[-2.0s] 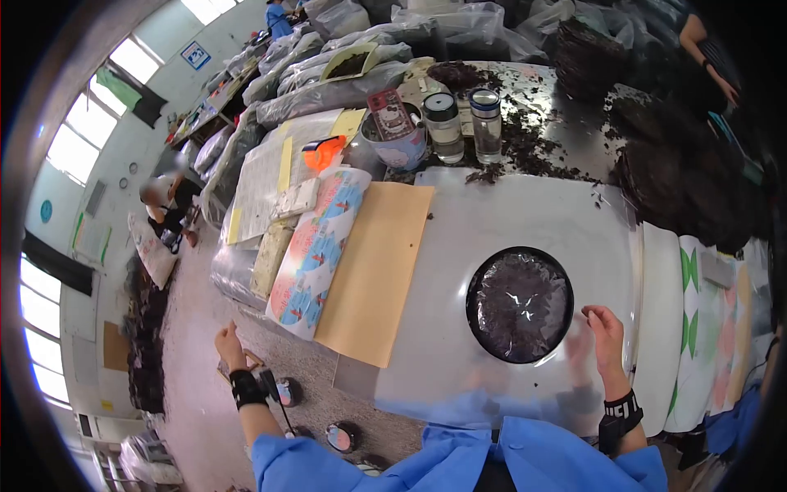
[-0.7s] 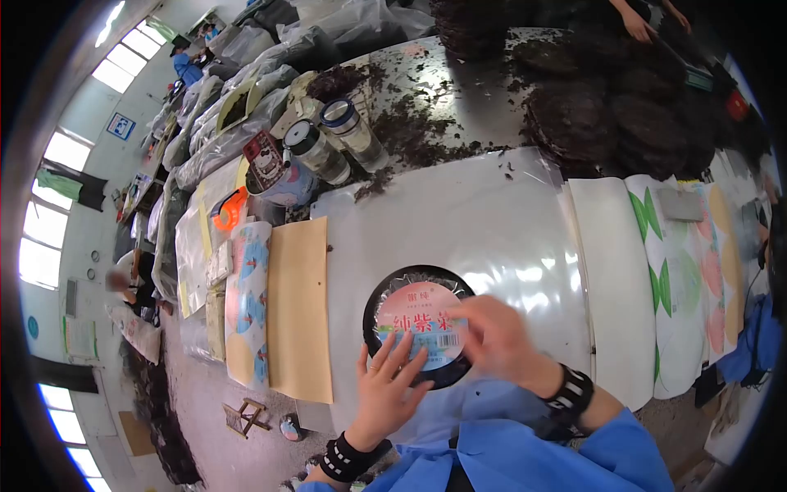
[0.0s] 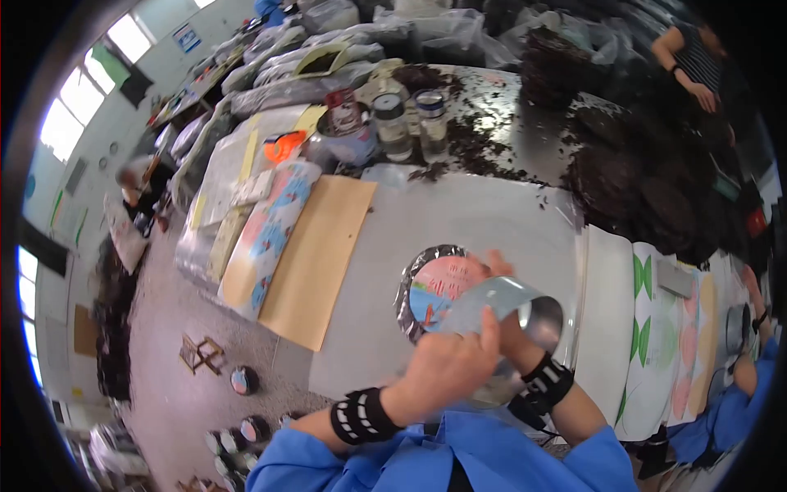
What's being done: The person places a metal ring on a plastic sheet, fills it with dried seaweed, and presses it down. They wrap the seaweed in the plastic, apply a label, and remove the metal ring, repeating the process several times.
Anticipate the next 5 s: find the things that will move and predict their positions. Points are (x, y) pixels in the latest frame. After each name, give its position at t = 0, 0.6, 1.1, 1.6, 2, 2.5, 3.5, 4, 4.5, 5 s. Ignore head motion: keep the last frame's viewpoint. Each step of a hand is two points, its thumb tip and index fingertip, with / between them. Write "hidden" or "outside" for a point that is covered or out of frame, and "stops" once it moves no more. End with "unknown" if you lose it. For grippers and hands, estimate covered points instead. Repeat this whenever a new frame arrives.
metal ring mold: (507, 330) (450, 350) (443, 363) (458, 280) (464, 271) stops
clear plastic sheet: hidden (410, 296) (431, 297) (454, 291) (472, 277) (460, 293) stops
round dried seaweed stack: hidden hidden hidden (607, 175) (607, 175) (604, 172) (496, 264) (448, 276) (467, 272) (460, 284)
torn scrap of seaweed: hidden hidden hidden hidden hidden hidden (509, 226) (553, 264) hidden hidden
left hand: (471, 343)/(487, 307) (399, 356)/(392, 339) (339, 376)/(341, 369) (360, 375)/(359, 368) (473, 312)/(478, 270) (477, 316)/(476, 272) (449, 248)/(450, 227) (398, 271)/(403, 247) (442, 314)/(440, 221) (434, 284)/(444, 250)
right hand: (453, 310)/(475, 264) (436, 370)/(432, 338) (459, 414)/(474, 406) (455, 350)/(474, 324) (536, 439)/(532, 425) (627, 197)/(625, 208) (567, 272)/(550, 263) (585, 259)/(587, 248) (487, 308)/(500, 229) (480, 283)/(480, 252)

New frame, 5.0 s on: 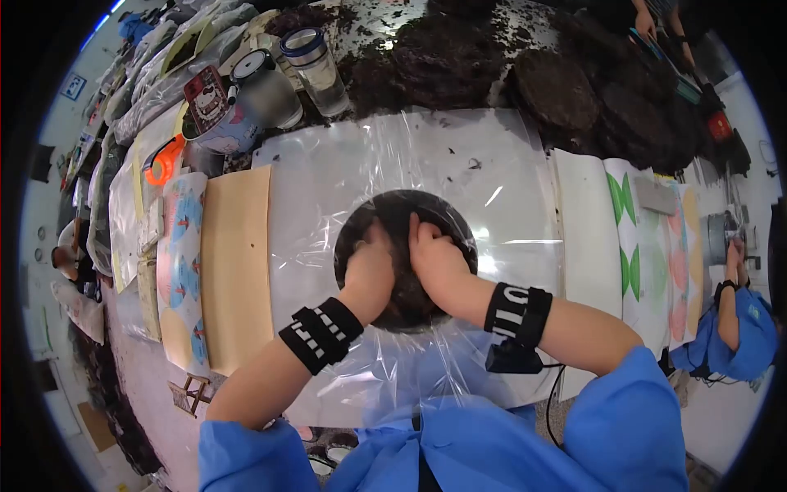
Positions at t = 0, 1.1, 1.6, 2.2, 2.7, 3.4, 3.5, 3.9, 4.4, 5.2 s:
clear plastic sheet: (406, 271) (406, 271) (406, 271) (406, 271) (406, 271) (406, 271) (406, 271) (406, 259) (399, 266) (428, 256)
thick round dried seaweed stack: (553, 95) (550, 84) (584, 80) (409, 246) (455, 229) (398, 261) (401, 259) (401, 261) (401, 258) (411, 258)
left hand: (374, 270)/(374, 225) (405, 307)/(416, 290) (397, 271)/(402, 252) (280, 252)/(311, 217) (426, 299)/(428, 254) (407, 282)/(439, 241) (412, 276)/(443, 232) (291, 140)/(277, 130) (362, 438)/(368, 423) (412, 290)/(398, 273)
right hand: (430, 253)/(419, 214) (565, 91)/(571, 110) (652, 105)/(622, 85) (476, 214)/(473, 189) (498, 205)/(486, 173) (389, 303)/(370, 237) (393, 302)/(378, 240) (384, 305)/(371, 241) (386, 301)/(371, 239) (574, 297)/(566, 241)

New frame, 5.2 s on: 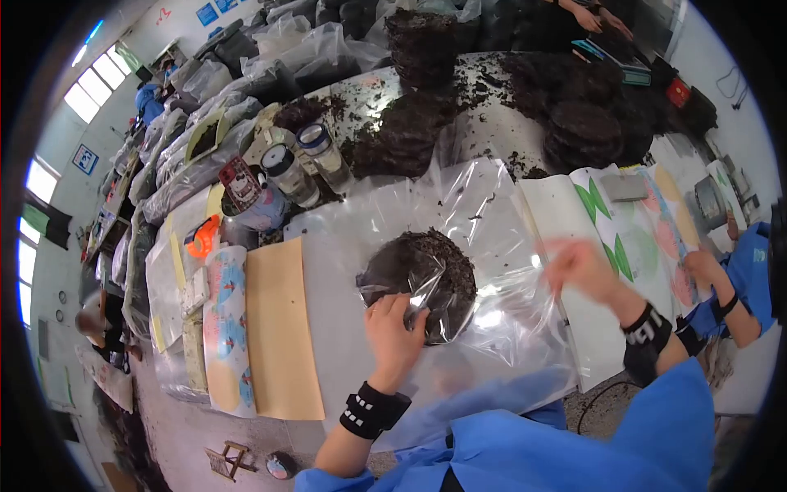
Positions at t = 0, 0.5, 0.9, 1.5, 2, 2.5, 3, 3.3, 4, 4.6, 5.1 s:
metal ring mold: (422, 294) (422, 294) (422, 294) (422, 294) (422, 294) (422, 294) (422, 294) (422, 294) (418, 295) (414, 307) (409, 307)
clear plastic sheet: (437, 289) (410, 283) (425, 291) (423, 284) (424, 292) (423, 291) (423, 291) (423, 291) (417, 295) (413, 307) (409, 307)
thick round dried seaweed stack: (419, 287) (412, 289) (425, 290) (423, 283) (425, 291) (423, 291) (423, 291) (423, 291) (417, 295) (413, 307) (409, 307)
round green label: hidden hidden hidden hidden (629, 233) (642, 247) (510, 269) (414, 280) (399, 293) hidden hidden
round pink and blue label: hidden hidden hidden hidden hidden hidden (227, 331) (227, 331) (227, 331) (210, 329) (184, 363)
left hand: (424, 309)/(411, 297) (404, 334)/(328, 303) (421, 297)/(414, 274) (438, 314)/(420, 262) (444, 307)/(431, 265) (440, 311)/(430, 266) (445, 311)/(432, 275) (448, 316)/(440, 286) (372, 316)/(366, 298) (252, 323)/(245, 318) (191, 379)/(192, 377)
right hand: (549, 282)/(537, 245) (434, 302)/(428, 268) (448, 249)/(448, 220) (429, 292)/(418, 257) (465, 291)/(464, 283) (627, 262)/(631, 260) (524, 297)/(533, 253) (443, 335)/(442, 270) (431, 282)/(426, 245) (466, 276)/(443, 276) (487, 276)/(474, 272)

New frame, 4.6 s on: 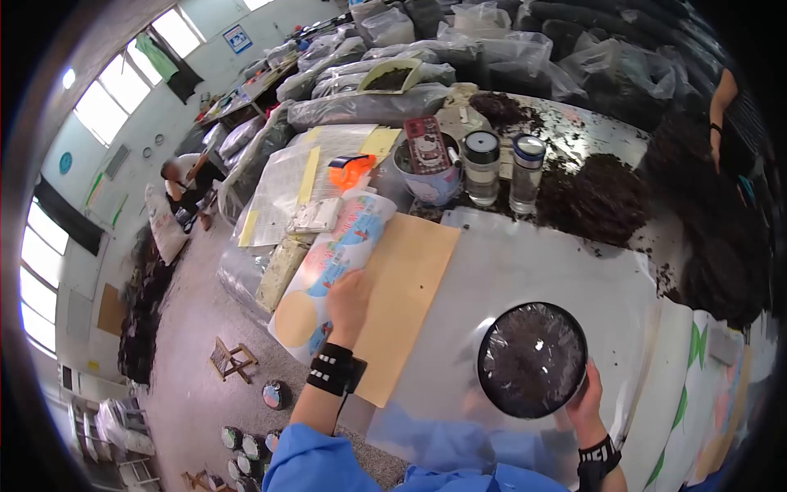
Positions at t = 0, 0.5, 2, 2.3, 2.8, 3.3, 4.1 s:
metal ring mold: (532, 359) (533, 359) (582, 388) (595, 436) (528, 405) (515, 453) (454, 457)
round pink and blue label: (326, 268) (263, 272) (528, 354) (534, 363) hidden hidden hidden
clear plastic sheet: hidden hidden hidden hidden (520, 373) (545, 361) (566, 367)
left hand: (373, 287)/(367, 277) (260, 290)/(262, 288) (556, 393)/(571, 363) (562, 452)/(580, 422) (475, 417)/(474, 404) (412, 447)/(414, 440) (440, 423)/(443, 419)
right hand: (593, 360)/(572, 347) (611, 371)/(599, 360) (514, 374)/(526, 334) (534, 375)/(570, 320) (524, 448)/(532, 411) outside/(551, 481) (490, 481)/(492, 457)

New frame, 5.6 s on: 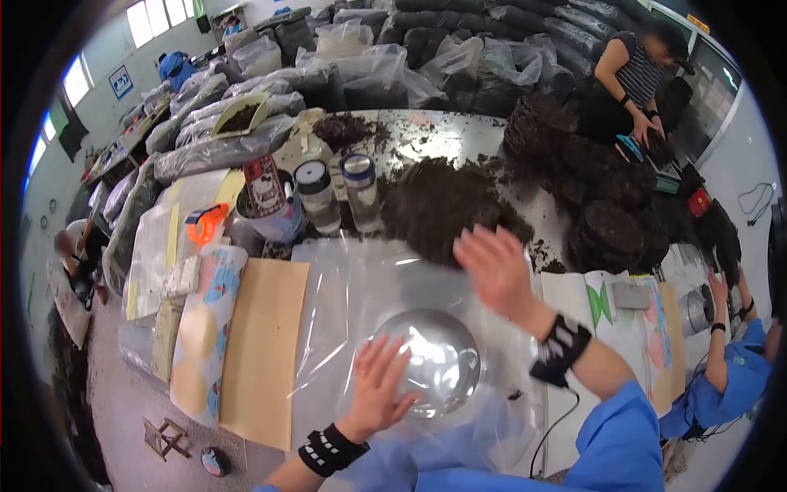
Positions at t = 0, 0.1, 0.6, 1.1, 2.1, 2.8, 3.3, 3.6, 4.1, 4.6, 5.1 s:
ragged dried seaweed stack: (455, 215) (431, 302) (412, 364) (418, 361) (421, 362) (422, 362) (422, 362) (422, 362) (422, 362) (422, 362) hidden
loose dried seaweed bunch: hidden (442, 203) (442, 203) (442, 203) (442, 203) (451, 196) (480, 168) (485, 195) (477, 207) (500, 213) (425, 365)
left hand: (420, 393)/(408, 348) (405, 392)/(388, 352) (407, 401)/(401, 326) (412, 389)/(413, 344) (425, 387)/(446, 349) (400, 277)/(393, 260) (429, 235)/(408, 191) (405, 222)/(412, 208) (456, 198)/(439, 185) (456, 183)/(428, 155) (390, 360)/(369, 320)
right hand: (472, 274)/(457, 248) (456, 367)/(439, 348) (443, 396)/(439, 326) (436, 371)/(436, 352) outside/(464, 479) (472, 201)/(493, 210) (501, 187)/(503, 181) (516, 206)/(513, 198) (491, 226)/(500, 211) (536, 246)/(524, 211) (444, 384)/(460, 318)

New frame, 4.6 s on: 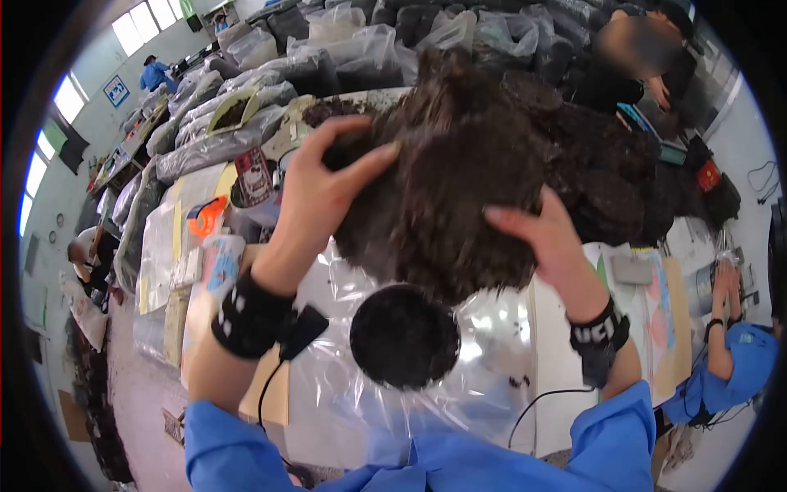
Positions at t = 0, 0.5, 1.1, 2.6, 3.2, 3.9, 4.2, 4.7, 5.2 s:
clear plastic sheet: (406, 351) (406, 351) (406, 351) (420, 333) (411, 330) (405, 319) (412, 315) (419, 325) (404, 341)
loose dried seaweed bunch: (440, 184) (391, 342) (410, 330) (406, 335) (408, 331) (408, 343) (408, 347) (414, 336) (413, 327)
left hand: (393, 159)/(372, 135) (366, 334)/(345, 296) (389, 330)/(404, 295) (435, 244)/(434, 236) (409, 400)/(410, 374) (390, 472)/(393, 456) (423, 387)/(405, 348) (415, 360)/(401, 337) (434, 359)/(418, 322)
right hand: (486, 217)/(480, 181) (411, 358)/(424, 292) (389, 351)/(396, 335) (384, 365)/(378, 321) (386, 361)/(379, 317) (383, 362)/(378, 318) (418, 357)/(413, 327) (463, 366)/(495, 304) (440, 359)/(436, 330)

